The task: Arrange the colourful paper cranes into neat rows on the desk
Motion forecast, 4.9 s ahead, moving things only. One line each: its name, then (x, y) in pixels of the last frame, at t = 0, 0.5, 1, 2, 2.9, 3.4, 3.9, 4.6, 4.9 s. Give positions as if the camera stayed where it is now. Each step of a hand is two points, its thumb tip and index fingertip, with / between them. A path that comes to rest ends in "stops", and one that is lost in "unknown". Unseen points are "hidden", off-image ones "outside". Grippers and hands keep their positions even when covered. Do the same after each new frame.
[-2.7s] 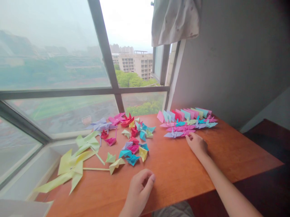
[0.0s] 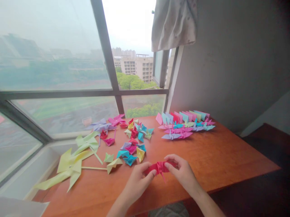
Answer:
red paper crane: (160, 167) (153, 168) (149, 166) (196, 133) stops
lavender paper crane: (103, 127) (103, 127) (103, 127) (103, 127) (103, 127) (103, 127) (103, 127) (105, 126) (117, 125)
left hand: (157, 170)/(156, 174) (149, 170)/(149, 177) (148, 172)/(148, 179) (150, 174)/(150, 182) (151, 174)/(150, 182) (151, 173)/(150, 181) (113, 135)/(113, 137) (105, 128)/(103, 130) (114, 127)/(114, 129)
right hand: (165, 163)/(164, 161) (168, 159)/(167, 161) (156, 174)/(153, 175) (198, 136)/(199, 139) (196, 136)/(198, 139) (189, 140)/(189, 141) (171, 151)/(170, 155) stops

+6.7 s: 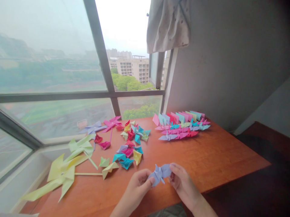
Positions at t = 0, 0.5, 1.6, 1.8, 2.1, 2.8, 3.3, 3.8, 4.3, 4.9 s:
lavender paper crane: (159, 174) (152, 165) (205, 136) (203, 133) stops
light blue paper crane: (136, 130) (136, 130) (136, 130) (136, 130) (136, 130) (136, 130) (136, 130) (136, 130) (136, 130) (143, 131)
left hand: (157, 178)/(154, 187) (150, 170)/(148, 179) (153, 177)/(151, 187) (153, 177)/(150, 187) (153, 177)/(150, 187) (152, 177)/(150, 187) (150, 172)/(149, 182) (126, 155)/(127, 158) (130, 135)/(131, 135) (139, 132)/(142, 132)
right hand: (170, 166)/(170, 171) (160, 176)/(158, 175) (208, 139)/(208, 140) (205, 136)/(205, 137) (203, 135)/(203, 136) (203, 135)/(203, 137) (191, 136)/(190, 137) (161, 157)/(158, 160) (160, 157)/(158, 160) (161, 154)/(160, 158)

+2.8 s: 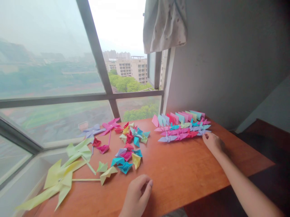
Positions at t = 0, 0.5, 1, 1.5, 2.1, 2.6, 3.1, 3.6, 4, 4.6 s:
light blue paper crane: (135, 132) (135, 132) (135, 132) (135, 132) (142, 134) (158, 177) (161, 173) (156, 167) (158, 166) (220, 135)
left hand: (151, 182)/(150, 193) (150, 177)/(149, 187) (124, 159)/(125, 163) (128, 138)/(129, 138) (138, 135)/(140, 135) (154, 173)/(158, 168) (158, 178)/(160, 183) (152, 173)/(152, 181) (157, 177)/(156, 184) (159, 182)/(160, 188)
right hand: (203, 135)/(204, 137) (191, 137)/(190, 138) (160, 160)/(158, 163) (160, 160)/(158, 163) (160, 158)/(160, 161) (159, 165)/(159, 163) (162, 163)/(162, 161) (170, 155)/(168, 154) (164, 169)/(163, 171) (225, 138)/(225, 140)

